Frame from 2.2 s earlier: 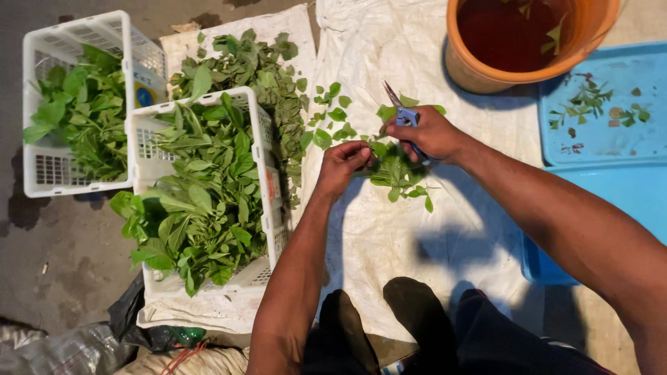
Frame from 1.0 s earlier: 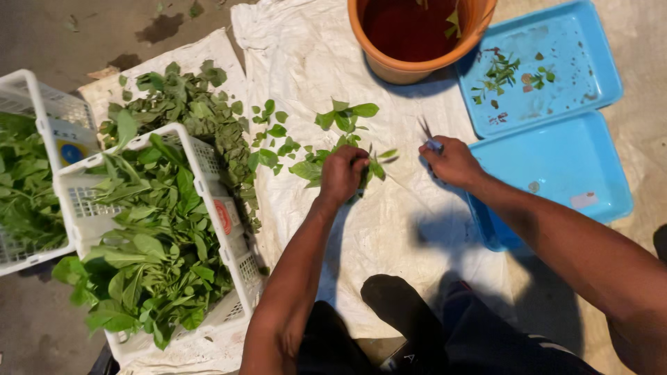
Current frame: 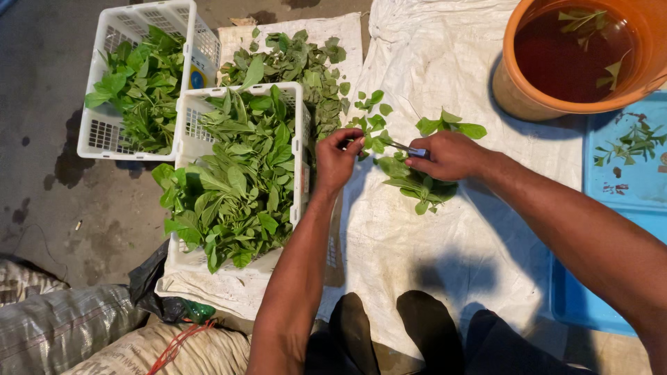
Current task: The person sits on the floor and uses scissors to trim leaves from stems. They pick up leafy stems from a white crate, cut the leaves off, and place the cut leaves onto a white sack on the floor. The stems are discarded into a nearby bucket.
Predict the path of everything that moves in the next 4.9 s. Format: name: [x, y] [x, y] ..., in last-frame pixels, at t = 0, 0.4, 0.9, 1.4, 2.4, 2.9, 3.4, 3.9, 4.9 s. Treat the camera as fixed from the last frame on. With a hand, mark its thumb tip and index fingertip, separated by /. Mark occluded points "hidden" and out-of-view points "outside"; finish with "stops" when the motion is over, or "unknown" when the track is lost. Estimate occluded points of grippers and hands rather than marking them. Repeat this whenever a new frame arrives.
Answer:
blue-handled scissors: [416, 152] [408, 154] [409, 146] [410, 144] [458, 136] [645, 181] [477, 185] [410, 159] [393, 139]
small leafy sprig: [374, 141] [380, 143] [374, 141] [370, 141] [429, 157] [626, 147] hidden hidden hidden
green leafy stem: hidden hidden hidden hidden hidden [415, 184] [407, 152] [378, 131] [366, 138]
left hand: [365, 138]/[365, 127] [372, 145]/[375, 134] [364, 137]/[362, 128] [359, 138]/[357, 130] [419, 159]/[419, 152] [417, 203]/[405, 199] [393, 172]/[391, 168] [359, 150]/[357, 146] [358, 162]/[354, 157]
right hand: [409, 166]/[416, 162] [408, 168]/[413, 157] [405, 158]/[413, 150] [405, 159]/[415, 152] [441, 151]/[443, 152] [615, 168]/[610, 169] [461, 190]/[468, 197] [402, 166]/[411, 171] [393, 148]/[399, 140]

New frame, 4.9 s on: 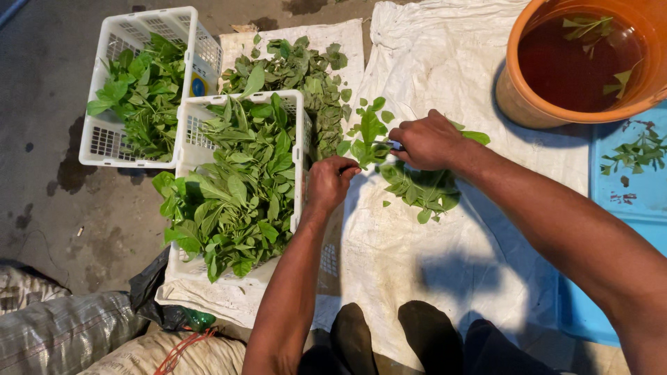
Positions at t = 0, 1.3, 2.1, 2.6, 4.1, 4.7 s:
blue-handled scissors: [395, 146] [390, 162] [423, 152] [412, 146] [469, 158] [434, 148]
green leafy stem: [368, 145] [365, 146] [385, 150] [381, 153] hidden hidden
small leafy sprig: hidden hidden hidden hidden [397, 180] [393, 138]
left hand: [360, 169]/[356, 164] [358, 154]/[352, 154] [383, 153]/[379, 152] [376, 159]/[372, 156] [399, 174]/[401, 172] [387, 146]/[391, 143]
right hand: [395, 155]/[401, 146] [382, 169]/[392, 173] [414, 159]/[423, 163] [405, 155]/[417, 158] [452, 169]/[457, 165] [423, 155]/[437, 155]

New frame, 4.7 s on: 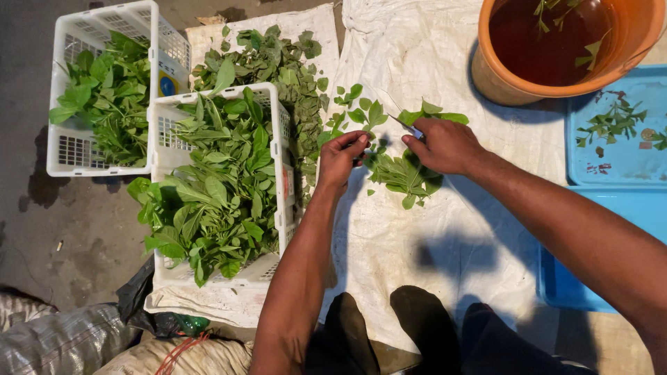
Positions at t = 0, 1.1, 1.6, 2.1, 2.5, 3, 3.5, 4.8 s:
blue-handled scissors: [415, 132] [385, 135] [399, 129] [399, 124] [457, 150] [543, 165] [472, 158] [368, 130]
small leafy sprig: [373, 125] [364, 139] [362, 141] [363, 142] [426, 160] hidden hidden hidden
large-leafed stem: hidden hidden hidden hidden hidden [415, 168] [412, 163] [334, 114]
left hand: [368, 134]/[371, 130] [360, 144]/[366, 137] [349, 143]/[356, 144] [350, 149]/[356, 152] [397, 161]/[403, 166] [404, 185]/[392, 187] [409, 184]/[412, 191] [331, 128]/[335, 127]
right hand: [405, 140]/[419, 139] [384, 149]/[389, 142] [403, 140]/[410, 129] [402, 137]/[403, 124] [429, 157]/[433, 157] [518, 160]/[517, 163] [451, 163]/[453, 164] [360, 137]/[370, 138]

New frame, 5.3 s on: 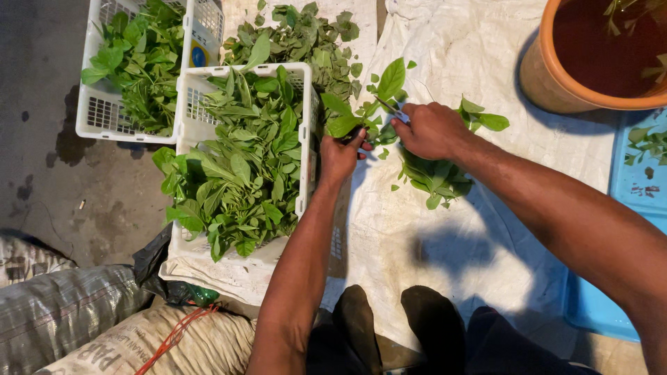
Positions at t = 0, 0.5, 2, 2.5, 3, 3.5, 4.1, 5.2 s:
blue-handled scissors: [402, 117] [405, 126] [476, 128] [525, 115] [579, 111] [499, 137] [469, 152] [420, 144]
large-leafed stem: [367, 107] [375, 115] [446, 141] [491, 129] [592, 47] [592, 47] [592, 47] hidden
tiny leafy sprig: hidden hidden hidden hidden hidden [383, 157] [394, 159] [401, 126]
left hand: [367, 126]/[368, 122] [374, 137]/[377, 132] [430, 152]/[431, 147] [434, 138]/[440, 134] [379, 157]/[385, 154] [379, 162]/[380, 157] [392, 155]/[390, 150] [391, 111]/[392, 109]
right hand: [395, 125]/[407, 123] [400, 138]/[410, 128] [454, 146]/[455, 135] [495, 123]/[498, 124] [541, 114]/[548, 109] [479, 148]/[483, 143] [456, 167]/[459, 161] [408, 145]/[421, 157]

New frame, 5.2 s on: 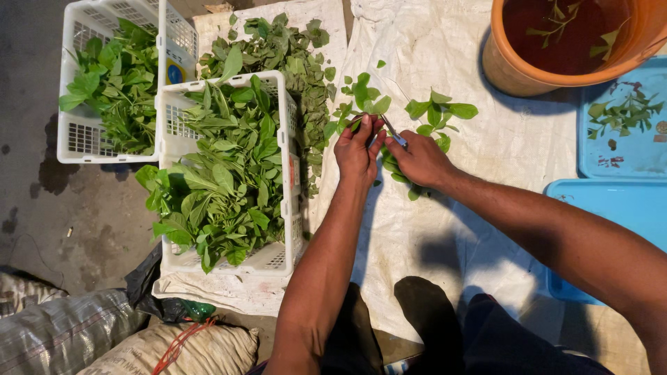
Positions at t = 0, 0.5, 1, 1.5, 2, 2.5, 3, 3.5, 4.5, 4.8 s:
blue-handled scissors: [399, 140] [399, 138] [409, 138] [436, 136] [599, 193] [519, 197] [436, 182] [408, 121] [403, 128] [403, 135]
tiny leafy sprig: [373, 121] [373, 120] [373, 127] [414, 138] [566, 196] [616, 209] stops
broad-leafed stem: hidden hidden hidden hidden [412, 165] [409, 161] [377, 132] [370, 115] [373, 121] [368, 113]
left hand: [366, 110]/[368, 108] [369, 111]/[370, 107] [373, 123]/[372, 121] [407, 148]/[405, 141] [460, 214]/[448, 215] [400, 184]/[397, 192] [379, 160]/[378, 155] [374, 142]/[372, 137] [371, 143]/[374, 138] [358, 136]/[354, 126]
right hand: [387, 141]/[401, 152] [386, 141]/[403, 152] [400, 141]/[413, 148] [413, 147]/[413, 138] [562, 193]/[567, 197] [496, 197]/[500, 193] [420, 188]/[428, 189] [382, 134]/[384, 122] [385, 142]/[385, 139] [389, 149]/[388, 140]

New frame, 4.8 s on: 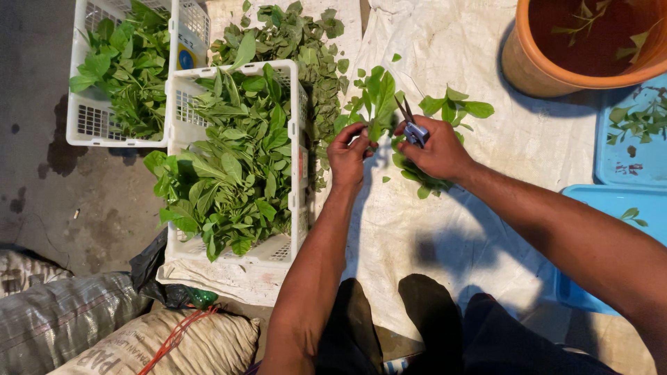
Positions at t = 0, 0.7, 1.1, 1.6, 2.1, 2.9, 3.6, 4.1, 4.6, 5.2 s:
blue-handled scissors: [415, 131] [414, 124] [398, 133] [389, 128] [391, 129] [409, 121] [417, 114] [421, 108] [413, 132] [409, 126]
broad-leafed stem: [379, 107] [367, 106] [359, 107] [363, 109] [358, 112] [372, 124] [388, 123] [394, 111] [377, 116] [380, 117]
left hand: [368, 130]/[365, 120] [364, 123]/[362, 115] [356, 120]/[354, 113] [357, 117]/[353, 109] [360, 117]/[362, 109] [367, 131]/[373, 125] [380, 129]/[385, 125] [389, 112]/[395, 101] [373, 102]/[377, 90] [373, 105]/[379, 95]
right hand: [400, 145]/[399, 136] [398, 135]/[404, 136] [391, 139]/[404, 140] [382, 134]/[393, 139] [383, 136]/[395, 139] [403, 129]/[419, 122] [403, 129]/[403, 129] [410, 119]/[412, 116] [402, 131]/[404, 145] [398, 127]/[401, 141]

